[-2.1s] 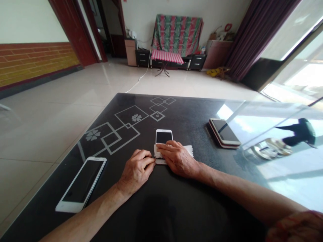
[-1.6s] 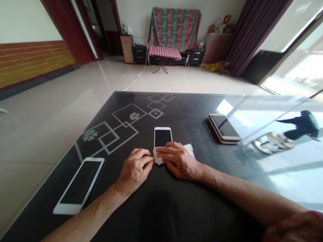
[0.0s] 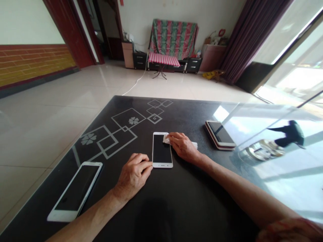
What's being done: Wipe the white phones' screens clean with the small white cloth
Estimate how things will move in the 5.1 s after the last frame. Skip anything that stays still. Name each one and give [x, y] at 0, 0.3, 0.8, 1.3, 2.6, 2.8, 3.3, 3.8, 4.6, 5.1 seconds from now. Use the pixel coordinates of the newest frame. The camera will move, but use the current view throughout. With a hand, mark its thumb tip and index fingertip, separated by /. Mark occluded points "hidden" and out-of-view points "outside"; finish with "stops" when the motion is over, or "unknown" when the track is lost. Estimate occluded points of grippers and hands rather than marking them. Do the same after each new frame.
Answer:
small white cloth: [194, 145] [191, 140] [195, 159] [179, 136] [181, 147] [179, 142] [184, 142] [193, 152] [198, 167] [200, 169]
right hand: [171, 141]/[165, 139] [169, 137]/[163, 136] [173, 162]/[163, 161] [159, 134]/[153, 134] [159, 144]/[154, 143] [158, 137]/[154, 137] [167, 133]/[162, 134] [173, 144]/[167, 141] [175, 160]/[167, 158] [174, 165]/[165, 161]

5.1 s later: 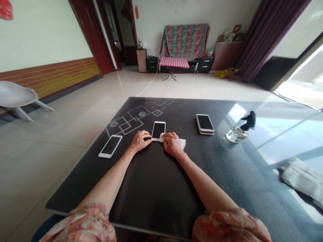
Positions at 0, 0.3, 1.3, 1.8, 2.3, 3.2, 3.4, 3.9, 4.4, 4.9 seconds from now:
small white cloth: [183, 143] [178, 141] [173, 140] [179, 138] [173, 135] [170, 128] [170, 133] [171, 129] [173, 130] [176, 129]
right hand: [165, 140]/[161, 138] [160, 140]/[156, 138] [156, 141]/[151, 138] [162, 137]/[158, 135] [157, 133]/[153, 132] [155, 126]/[153, 126] [155, 131]/[152, 130] [157, 125]/[154, 126] [159, 127]/[155, 126] [162, 124]/[159, 124]

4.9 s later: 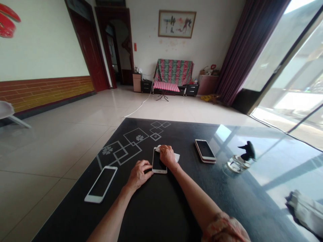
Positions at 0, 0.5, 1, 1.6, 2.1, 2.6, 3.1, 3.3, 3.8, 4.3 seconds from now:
small white cloth: [177, 157] [178, 157] [180, 160] [186, 173] [186, 177] [178, 176] [189, 179] [183, 173] [186, 173] [172, 162]
right hand: [162, 151]/[158, 150] [164, 150]/[160, 149] [167, 151]/[162, 151] [168, 166]/[163, 163] [168, 175]/[161, 169] [160, 175]/[153, 170] [170, 175]/[163, 170] [163, 171]/[158, 168] [166, 170]/[160, 166] [156, 160]/[152, 158]

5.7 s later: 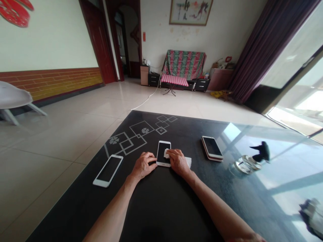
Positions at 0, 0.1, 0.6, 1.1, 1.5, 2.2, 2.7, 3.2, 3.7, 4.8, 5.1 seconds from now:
small white cloth: [188, 161] [185, 157] [176, 153] [176, 151] [176, 151] [176, 148] [186, 152] [188, 157] [191, 168] [190, 162] [194, 173]
right hand: [171, 156]/[164, 153] [169, 153]/[162, 150] [160, 151]/[155, 149] [161, 146]/[156, 146] [161, 147]/[157, 146] [161, 143]/[157, 143] [172, 145]/[167, 143] [173, 149]/[168, 146] [174, 159]/[168, 155] [173, 154]/[167, 150] [176, 166]/[168, 160]

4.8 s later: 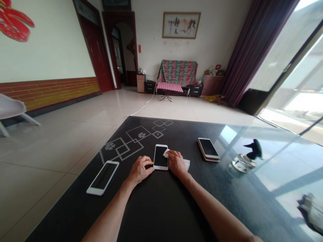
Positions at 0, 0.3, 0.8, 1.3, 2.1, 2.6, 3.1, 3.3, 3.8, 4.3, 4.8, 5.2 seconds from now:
small white cloth: [187, 164] [191, 174] [187, 163] [185, 157] [185, 162] [181, 156] [183, 161] [180, 155] [180, 158] [178, 157] [178, 156] [184, 169]
right hand: [170, 157]/[164, 154] [173, 168]/[164, 163] [170, 156]/[164, 153] [170, 152]/[164, 149] [165, 155]/[162, 156] [162, 149]/[159, 150] [163, 157]/[159, 158] [162, 150]/[159, 150] [161, 153]/[157, 154] [159, 152]/[156, 153] [160, 150]/[157, 152] [162, 164]/[158, 164]

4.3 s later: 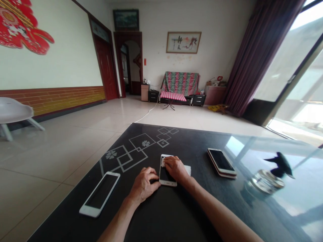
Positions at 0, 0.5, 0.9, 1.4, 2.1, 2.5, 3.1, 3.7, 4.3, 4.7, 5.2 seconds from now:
small white cloth: [188, 170] [187, 169] [196, 185] [187, 168] [189, 176] [182, 162] [185, 175] [181, 162] [191, 165] [195, 166] [195, 165]
right hand: [166, 163]/[162, 164] [166, 161]/[162, 163] [170, 178]/[164, 178] [165, 160]/[162, 161] [165, 171]/[160, 171] [162, 155]/[160, 157] [162, 169]/[158, 170] [160, 156]/[159, 158] [172, 154]/[169, 156] [175, 159]/[172, 159] [175, 159]/[172, 159]

